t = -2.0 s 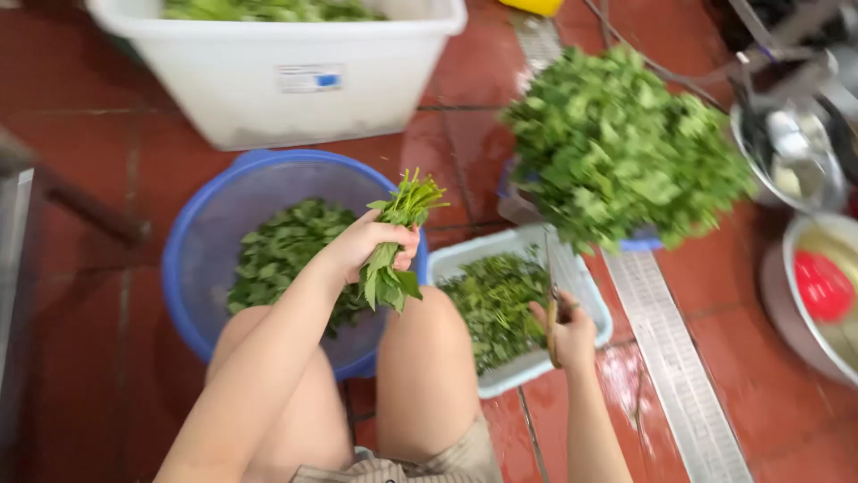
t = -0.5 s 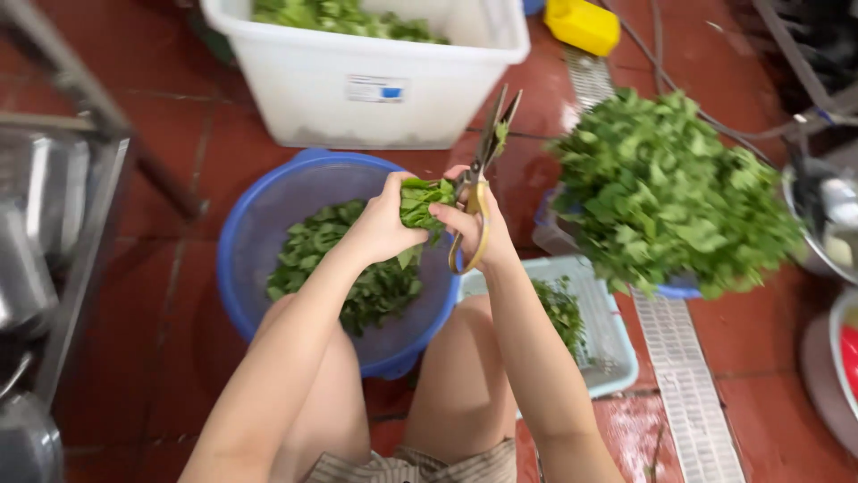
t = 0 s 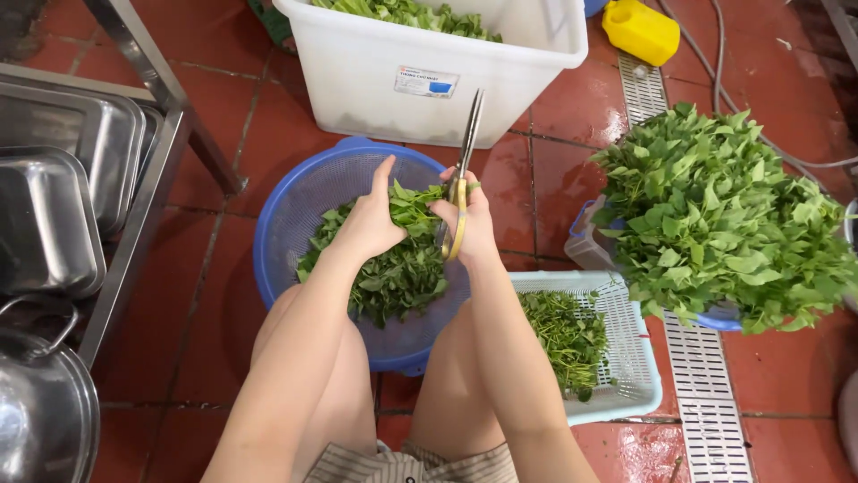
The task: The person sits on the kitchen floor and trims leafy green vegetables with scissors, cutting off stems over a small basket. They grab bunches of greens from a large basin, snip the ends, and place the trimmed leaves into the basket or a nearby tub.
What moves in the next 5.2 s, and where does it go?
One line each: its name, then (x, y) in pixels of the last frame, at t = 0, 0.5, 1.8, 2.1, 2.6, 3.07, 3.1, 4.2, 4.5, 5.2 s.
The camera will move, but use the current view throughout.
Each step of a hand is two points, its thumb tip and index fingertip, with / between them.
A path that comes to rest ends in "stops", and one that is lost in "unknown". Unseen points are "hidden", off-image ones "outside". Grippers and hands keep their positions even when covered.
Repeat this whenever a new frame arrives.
gold-handled scissors: (461, 174) (471, 173) (463, 184) (424, 193) (462, 189) (476, 181) (477, 182) (458, 192) (479, 189) (503, 183)
bunch of leafy greens: (410, 208) (405, 209) (385, 193) (389, 193) (403, 206) (403, 208) (403, 208) (388, 204) (370, 193) (381, 198)
left hand: (398, 230)/(384, 154) (397, 231)/(392, 208) (402, 223)/(367, 181) (411, 228)/(379, 177) (410, 237)/(403, 197) (409, 227)/(419, 178) (409, 226)/(418, 175) (395, 215)/(395, 216) (381, 204)/(384, 206) (394, 214)/(413, 201)
right hand: (431, 205)/(444, 177) (440, 196)/(451, 174) (431, 206)/(449, 176) (412, 210)/(422, 180) (427, 203)/(445, 179) (444, 191)/(466, 175) (445, 191)/(467, 176) (421, 204)/(442, 181) (442, 196)/(463, 172) (465, 185)/(489, 174)

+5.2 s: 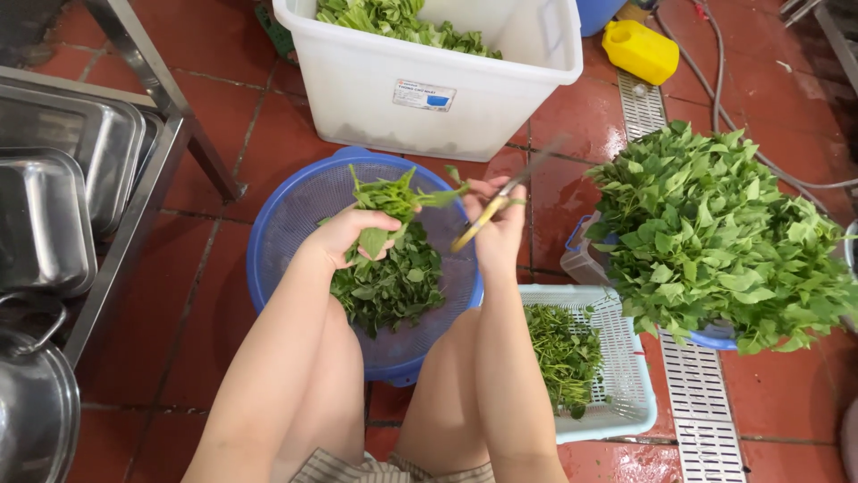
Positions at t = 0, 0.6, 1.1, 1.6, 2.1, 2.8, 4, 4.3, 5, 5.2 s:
gold-handled scissors: (504, 195) (471, 207) (473, 208) (459, 211) (534, 240) (610, 395) (477, 189) (474, 187) (484, 192) (502, 192)
bunch of leafy greens: (385, 207) (409, 227) (416, 226) (417, 224) (433, 231) (567, 354) (436, 220) (417, 218) (427, 224) (406, 211)
left hand: (397, 223)/(416, 210) (423, 233)/(430, 225) (435, 254)/(432, 194) (427, 248)/(427, 232) (451, 239)/(452, 243) (584, 367)/(572, 373) (429, 242)/(425, 187) (408, 239)/(390, 176) (417, 232)/(418, 189) (419, 228)/(400, 184)
right hand: (467, 195)/(491, 185) (418, 217)/(452, 198) (425, 213)/(453, 198) (414, 212)/(444, 201) (499, 257)/(525, 214) (576, 421)/(610, 370) (444, 223)/(455, 190) (441, 206)/(452, 184) (444, 219)/(462, 193) (463, 214)/(480, 190)

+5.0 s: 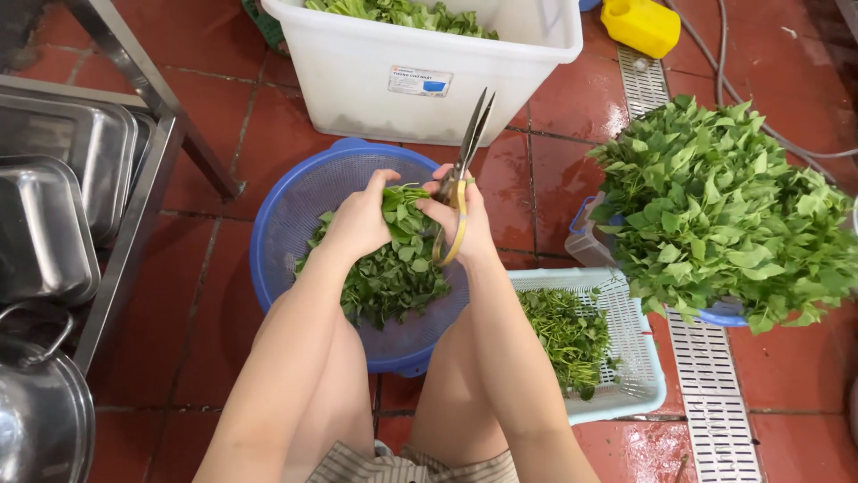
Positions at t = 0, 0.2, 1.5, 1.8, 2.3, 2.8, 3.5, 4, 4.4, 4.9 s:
gold-handled scissors: (460, 174) (479, 174) (481, 178) (442, 183) (446, 190) (443, 194) (572, 295) (670, 375) (648, 232) (729, 251)
bunch of leafy greens: (404, 211) (381, 198) (396, 199) (398, 207) (384, 187) (375, 178) (565, 240) hidden hidden hidden
left hand: (394, 220)/(393, 175) (395, 216)/(374, 170) (411, 219)/(385, 174) (409, 226)/(392, 177) (400, 202)/(363, 164) (402, 194)/(393, 194) (545, 273)/(538, 265) (423, 281)/(392, 226) (436, 262)/(418, 226) (446, 254)/(427, 235)
right hand: (420, 204)/(438, 177) (440, 198)/(457, 173) (453, 187)/(470, 168) (415, 202)/(428, 178) (410, 205)/(434, 175) (417, 217)/(438, 181) (558, 296)/(565, 310) (655, 359)/(668, 363) (634, 246)/(666, 232) (698, 247)/(720, 250)

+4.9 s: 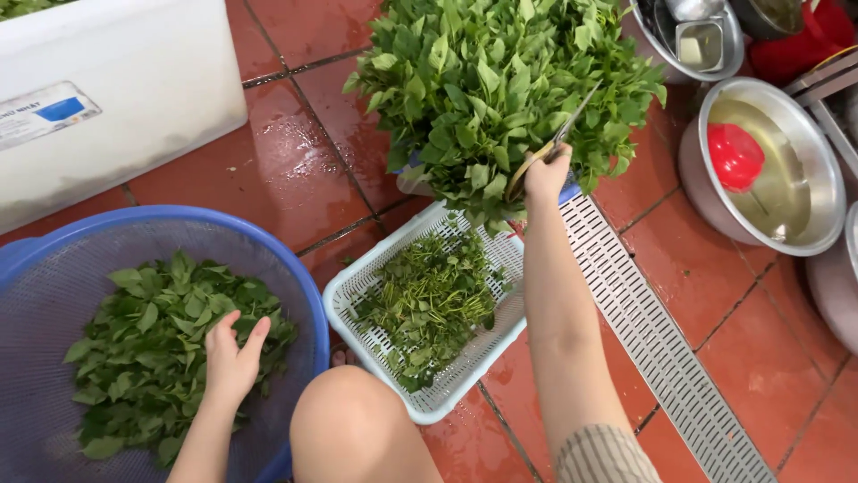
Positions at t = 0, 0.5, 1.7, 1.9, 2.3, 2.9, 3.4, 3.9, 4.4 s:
gold-handled scissors: (555, 142) (698, 114) (473, 282) (471, 298) (497, 328) (444, 354) (485, 361) (375, 252) (36, 306)
bunch of leafy greens: (556, 131) (645, 99) (341, 314) (340, 344) (368, 336) (347, 310) (378, 281) (209, 306) (33, 399)
left hand: (266, 326)/(232, 311) (252, 311)/(232, 304) (333, 351)/(290, 308) (378, 392)/(338, 313) (370, 355)/(366, 324) (393, 328)/(394, 316) (424, 317)/(426, 314) (309, 317)/(299, 284) (68, 412)/(0, 356)
right hand: (527, 151)/(547, 145) (650, 123)/(703, 106) (398, 310)/(427, 268) (405, 330)/(431, 291) (429, 355)/(457, 319) (423, 397)/(440, 338) (473, 364)/(464, 387) (318, 300)/(345, 274) (20, 385)/(31, 331)

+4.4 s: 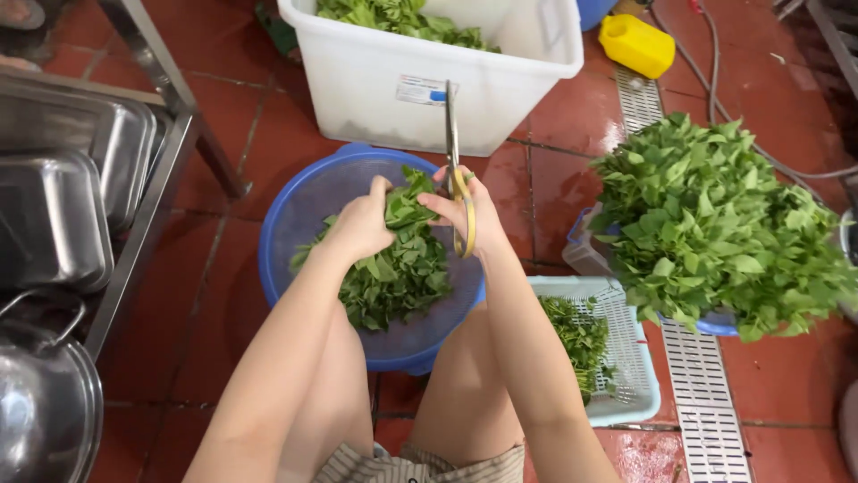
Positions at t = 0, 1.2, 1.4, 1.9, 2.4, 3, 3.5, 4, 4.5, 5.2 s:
gold-handled scissors: (454, 168) (471, 172) (444, 175) (452, 182) (444, 181) (474, 188) (441, 177) (440, 183) (421, 181) (485, 209)
bunch of leafy greens: (397, 212) (372, 204) (373, 218) (381, 214) (383, 207) (382, 210) (387, 202) (381, 207) (375, 204) (398, 201)
left hand: (388, 233)/(387, 186) (357, 229)/(345, 159) (364, 234)/(386, 166) (374, 234)/(368, 185) (390, 229)/(383, 196) (381, 226)/(373, 193) (380, 217)/(369, 190) (394, 218)/(389, 198) (398, 212)/(403, 193) (414, 214)/(408, 201)
right hand: (420, 198)/(438, 178) (447, 186)/(460, 179) (422, 189)/(431, 186) (433, 192)/(443, 184) (406, 209)/(428, 190) (442, 217)/(460, 197) (413, 197)/(433, 188) (426, 193)/(437, 183) (418, 203)/(421, 185) (467, 245)/(484, 209)

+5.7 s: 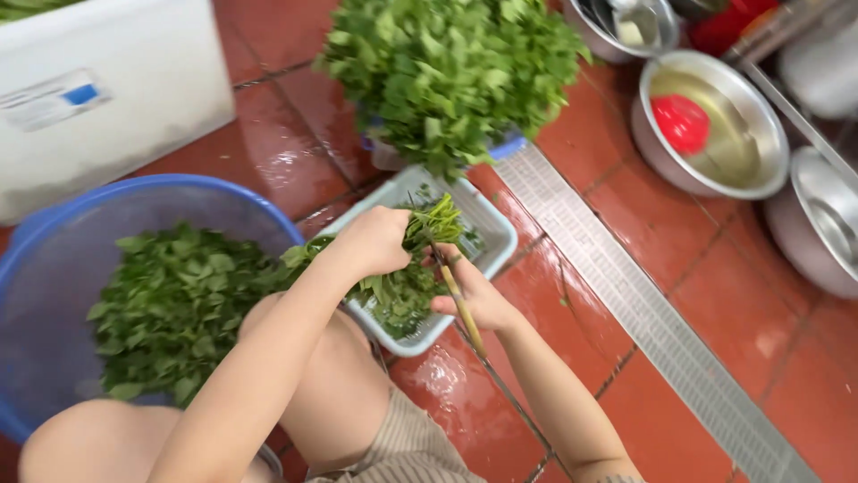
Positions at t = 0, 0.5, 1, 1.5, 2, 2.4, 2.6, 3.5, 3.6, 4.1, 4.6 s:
gold-handled scissors: (444, 268) (475, 278) (310, 171) (130, 199) (146, 192) (160, 175) (178, 168) (133, 186) (126, 192) (135, 189) (141, 197)
bunch of leafy greens: (395, 248) (390, 262) (272, 233) (119, 275) (122, 270) (123, 262) (117, 266) (102, 267) (103, 266) (102, 269) (159, 292)
left hand: (401, 255)/(404, 236) (408, 267)/(400, 251) (295, 251)/(249, 138) (148, 298)/(91, 256) (140, 286)/(58, 245) (144, 282)/(68, 238) (138, 282)/(74, 245) (136, 272)/(134, 253) (139, 266)/(136, 244) (141, 268)/(143, 250) (180, 293)/(182, 281)
right hand: (434, 314)/(428, 250) (458, 289)/(460, 304) (276, 225)/(288, 180) (144, 267)/(114, 224) (142, 228)/(131, 195) (151, 219)/(149, 187) (169, 200)/(167, 172) (124, 234)/(113, 197) (121, 241)/(105, 203) (129, 236)/(117, 203) (128, 239)/(115, 203)

